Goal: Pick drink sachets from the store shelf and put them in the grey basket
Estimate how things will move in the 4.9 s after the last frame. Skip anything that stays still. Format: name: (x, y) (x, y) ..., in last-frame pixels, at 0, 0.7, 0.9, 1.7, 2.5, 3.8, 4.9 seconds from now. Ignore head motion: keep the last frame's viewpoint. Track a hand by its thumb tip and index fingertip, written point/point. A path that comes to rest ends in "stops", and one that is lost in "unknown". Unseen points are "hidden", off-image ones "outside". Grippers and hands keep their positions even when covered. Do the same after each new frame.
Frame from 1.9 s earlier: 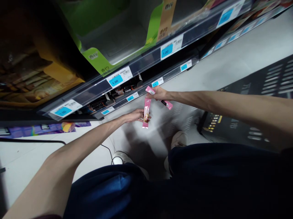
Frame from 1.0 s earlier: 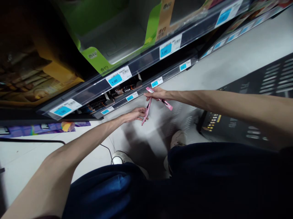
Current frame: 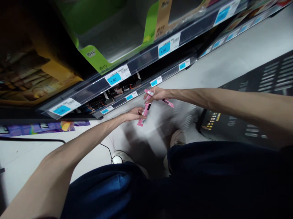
pink drink sachet: (145, 113) (145, 106) (149, 108) (155, 111) (153, 113) (154, 113) hidden
pink drink sachet: (159, 98) (163, 97) (161, 102) (164, 106) (163, 107) (163, 104) (144, 99)
left hand: (148, 119)/(146, 115) (140, 110)/(139, 107) (141, 110)/(140, 108) (146, 111)/(145, 110) (147, 118)/(148, 111) (149, 118)/(148, 117) unknown
right hand: (146, 104)/(145, 100) (150, 106)/(150, 102) (147, 109)/(150, 106) (148, 112)/(151, 112) (151, 115)/(152, 112) (150, 114)/(152, 112) (141, 96)/(146, 93)

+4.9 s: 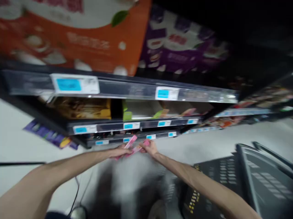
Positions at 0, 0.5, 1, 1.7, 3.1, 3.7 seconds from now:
pink drink sachet: hidden (126, 143) (133, 147) (128, 151) (133, 153) (178, 138)
pink drink sachet: (139, 147) (136, 160) (138, 151) (138, 153) (136, 153) (181, 137)
right hand: (138, 144)/(142, 143) (138, 165)/(138, 160) (138, 152)/(137, 155) (136, 154)/(137, 152) (134, 151)/(136, 150) (182, 139)/(181, 136)

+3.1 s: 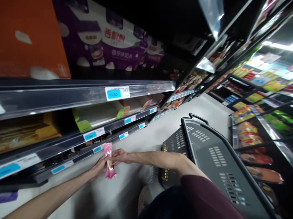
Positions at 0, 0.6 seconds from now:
pink drink sachet: (108, 162) (145, 131)
pink drink sachet: (110, 160) (147, 130)
left hand: (112, 154)/(113, 155) (122, 153)/(127, 158)
right hand: (107, 160)/(110, 157) (147, 131)/(146, 128)

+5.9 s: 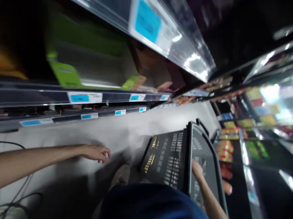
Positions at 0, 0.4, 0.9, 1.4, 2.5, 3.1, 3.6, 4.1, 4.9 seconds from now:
pink drink sachet: hidden (196, 132) (96, 133) (103, 130) (109, 129) (108, 129) (108, 130) (105, 132) (107, 132)
pink drink sachet: hidden (194, 135) (90, 138) (92, 134) (99, 132) stops
left hand: (107, 161)/(109, 160) (109, 147)/(109, 152) (103, 122)/(104, 134) (100, 144)/(96, 133) (104, 131)/(103, 132) (103, 128)/(103, 130) (101, 130)/(102, 131) (99, 142)/(103, 131) (99, 141)/(104, 131)

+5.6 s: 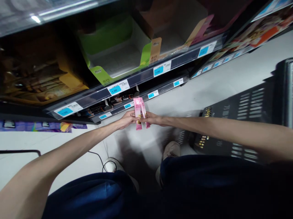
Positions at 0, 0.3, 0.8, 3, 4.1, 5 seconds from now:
pink drink sachet: (144, 113) (146, 115) (145, 111) (144, 122) (142, 119) outside
pink drink sachet: (138, 113) (135, 114) (137, 113) hidden (133, 117) (132, 121)
left hand: (142, 119)/(142, 114) (139, 109)/(140, 112) (141, 113)/(137, 112) unknown
right hand: (139, 122)/(140, 120) (141, 113)/(142, 118) (140, 116)/(143, 112) (143, 122)/(143, 120) (141, 121)/(143, 119) outside

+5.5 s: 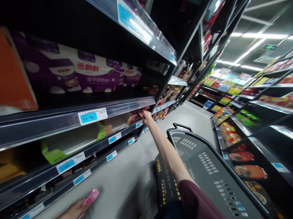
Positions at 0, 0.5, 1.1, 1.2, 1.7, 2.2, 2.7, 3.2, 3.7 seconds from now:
pink drink sachet: hidden hidden (91, 211) (90, 212) (105, 183) (102, 189) (127, 162) (149, 114) (138, 116)
right hand: (139, 110)/(142, 109) (139, 113)/(140, 115) (101, 200)/(104, 192) (100, 197)/(103, 190) (113, 174)/(114, 170) (105, 201)/(99, 196) (130, 163)/(129, 159) (143, 114)/(141, 112) (141, 119)/(138, 117)

